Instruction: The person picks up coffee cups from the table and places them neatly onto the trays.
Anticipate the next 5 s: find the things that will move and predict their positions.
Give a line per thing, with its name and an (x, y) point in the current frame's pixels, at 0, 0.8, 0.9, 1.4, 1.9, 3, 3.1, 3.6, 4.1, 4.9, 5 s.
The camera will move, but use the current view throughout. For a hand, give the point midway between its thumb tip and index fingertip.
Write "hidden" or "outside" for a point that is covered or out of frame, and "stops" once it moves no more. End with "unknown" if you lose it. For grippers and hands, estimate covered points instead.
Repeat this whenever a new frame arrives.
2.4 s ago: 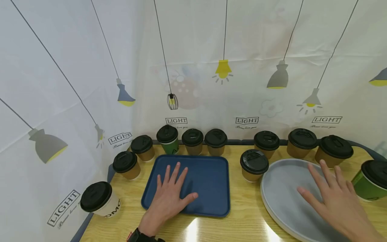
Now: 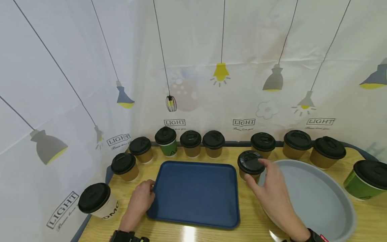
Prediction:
blue rectangular tray: (195, 194) (196, 193) (196, 193) (196, 193) (196, 193) (196, 193) (196, 193) (196, 193) (198, 195) (207, 197) (207, 197)
brown paper cup with black lid: (250, 166) (249, 166) (248, 166) (243, 157) (227, 155) (223, 162) (223, 162) (234, 161) stops
left hand: (156, 184) (156, 184) (156, 184) (156, 184) (156, 184) (156, 184) (156, 184) (156, 184) (157, 185) (186, 161) (197, 154)
right hand: (249, 166) (246, 157) (247, 157) (243, 151) (227, 149) (223, 157) (223, 157) (235, 176) (239, 196) (247, 199) (247, 199)

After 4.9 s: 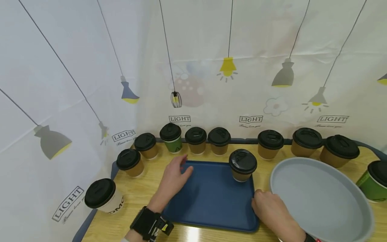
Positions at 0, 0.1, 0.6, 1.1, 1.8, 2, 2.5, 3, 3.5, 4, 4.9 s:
brown paper cup with black lid: (220, 141) (220, 141) (220, 141) (219, 140) (222, 140) (223, 139) (211, 143) (212, 155) (212, 160) (213, 163) (214, 164)
left hand: (191, 159) (202, 152) (215, 145) (217, 138) (221, 139) (222, 138) (212, 140) (212, 151) (213, 158) (216, 160) (216, 162)

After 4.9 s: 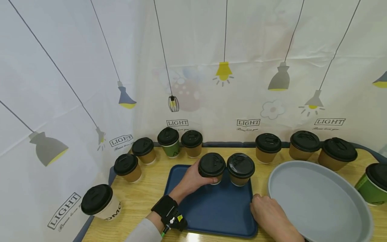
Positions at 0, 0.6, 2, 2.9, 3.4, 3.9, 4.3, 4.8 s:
brown paper cup with black lid: (192, 144) (192, 144) (192, 143) (193, 144) (191, 144) (184, 148) (180, 159) (186, 166)
left hand: (214, 166) (189, 161) (192, 144) (194, 142) (192, 142) (187, 147) (183, 157) (187, 162)

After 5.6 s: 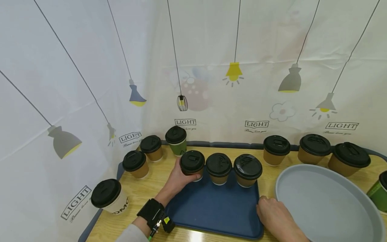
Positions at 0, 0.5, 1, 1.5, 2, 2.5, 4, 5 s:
left hand: (195, 162) (191, 166) (177, 168) (168, 163) (155, 167) (142, 169) (108, 189) (114, 189)

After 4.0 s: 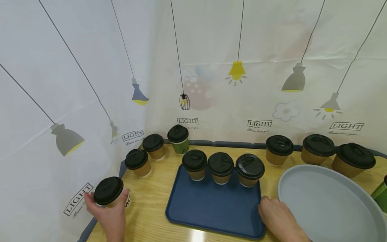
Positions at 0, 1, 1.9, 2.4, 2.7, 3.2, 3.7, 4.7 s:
white lettered cup with black lid: (112, 195) (113, 194) (112, 190) (126, 183) (141, 180) (181, 187) (183, 189) (185, 194)
left hand: (110, 187) (117, 187) (116, 182) (131, 176) (146, 174) (183, 181) (185, 183) (172, 185)

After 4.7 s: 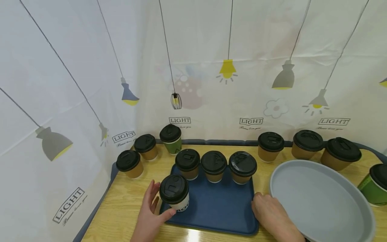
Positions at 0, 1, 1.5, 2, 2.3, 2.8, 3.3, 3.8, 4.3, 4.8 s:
brown paper cup with black lid: (130, 164) (130, 164) (130, 164) (130, 161) (132, 154) (147, 143) (186, 156) (212, 182) (217, 193) (214, 196)
left hand: (165, 185) (130, 157) (132, 157) (133, 156) (135, 149) (150, 139) (188, 149) (212, 173) (216, 182) (213, 185)

